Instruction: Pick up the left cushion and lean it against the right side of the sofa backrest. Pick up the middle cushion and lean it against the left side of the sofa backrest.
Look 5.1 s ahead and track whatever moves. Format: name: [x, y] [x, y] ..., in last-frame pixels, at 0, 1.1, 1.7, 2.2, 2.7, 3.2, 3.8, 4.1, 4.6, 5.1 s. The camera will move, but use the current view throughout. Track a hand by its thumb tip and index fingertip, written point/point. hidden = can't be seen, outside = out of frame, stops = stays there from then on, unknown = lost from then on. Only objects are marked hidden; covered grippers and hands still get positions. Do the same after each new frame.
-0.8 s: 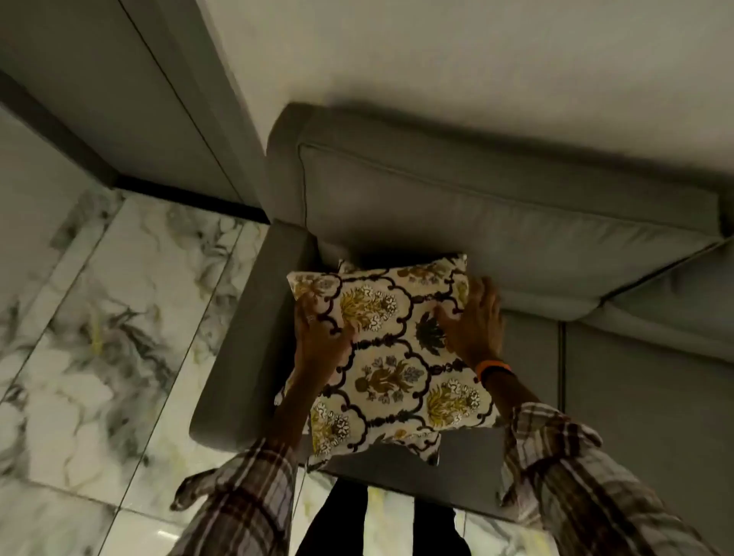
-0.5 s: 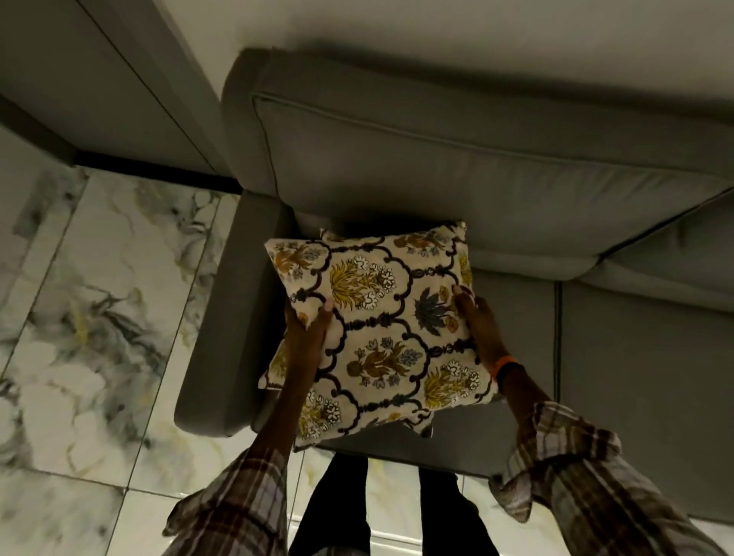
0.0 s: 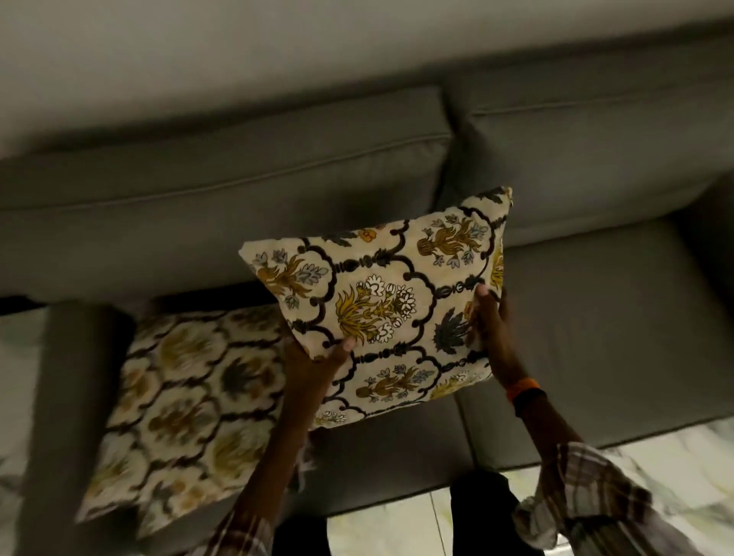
floral patterned cushion: [384, 312] [670, 227] [625, 262] stops
floral patterned cushion: [189, 401] [189, 401] [189, 401] [189, 401] [235, 395] [333, 317] [435, 257] [433, 258] [450, 278] [450, 278]
floral patterned cushion: [174, 504] [174, 504] [174, 504] [174, 504] [174, 504] [174, 504] [174, 504] [174, 504] [174, 504] [211, 391]
left hand: [355, 340]/[312, 308] [684, 247]/[630, 221] [598, 301]/[579, 259] [379, 343]/[356, 301] [161, 365]/[119, 369] [290, 330]/[268, 317] unknown
right hand: [480, 286]/[476, 280] outside [617, 288]/[636, 288] [394, 343]/[414, 306] [245, 362]/[295, 340] [379, 327]/[391, 308] [484, 286]/[489, 251] [480, 311]/[500, 270] [311, 386]/[338, 360] [246, 398]/[251, 372]

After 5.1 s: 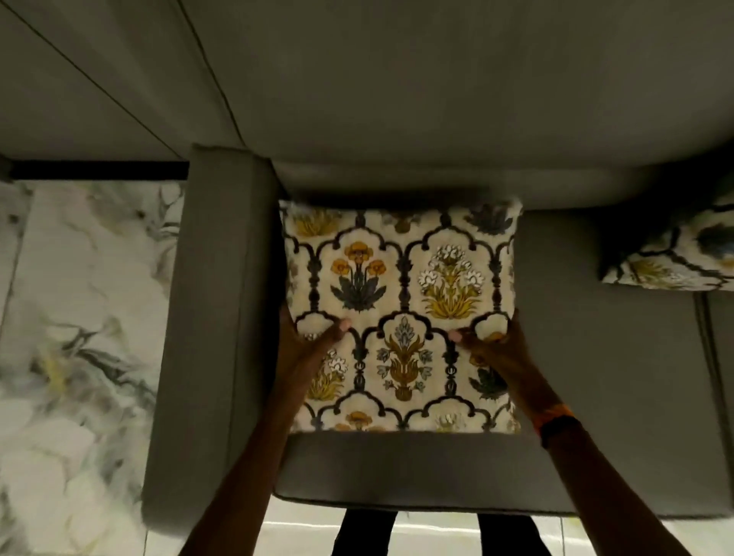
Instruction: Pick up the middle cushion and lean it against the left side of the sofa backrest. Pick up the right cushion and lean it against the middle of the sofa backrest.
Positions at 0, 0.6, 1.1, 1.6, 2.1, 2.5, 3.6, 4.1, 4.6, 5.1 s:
floral patterned cushion: [682, 246] [682, 246] [682, 246] [682, 246] [682, 246] [682, 246] [670, 180] [611, 191] stops
floral patterned cushion: [399, 319] [394, 203] [386, 207] [378, 195] [383, 197] [382, 195] [401, 263] [401, 263] hidden hidden
left hand: [355, 329]/[304, 295] [336, 263]/[282, 220] [340, 275]/[272, 225] [352, 274]/[289, 226] [349, 259]/[294, 224] [340, 254]/[278, 223] [724, 268]/[696, 225] outside/[717, 298] outside outside
right hand: [453, 340]/[468, 305] [435, 270]/[476, 221] [428, 287]/[482, 233] [416, 278]/[469, 231] [424, 269]/[458, 234] [428, 261]/[464, 229] outside outside outside outside

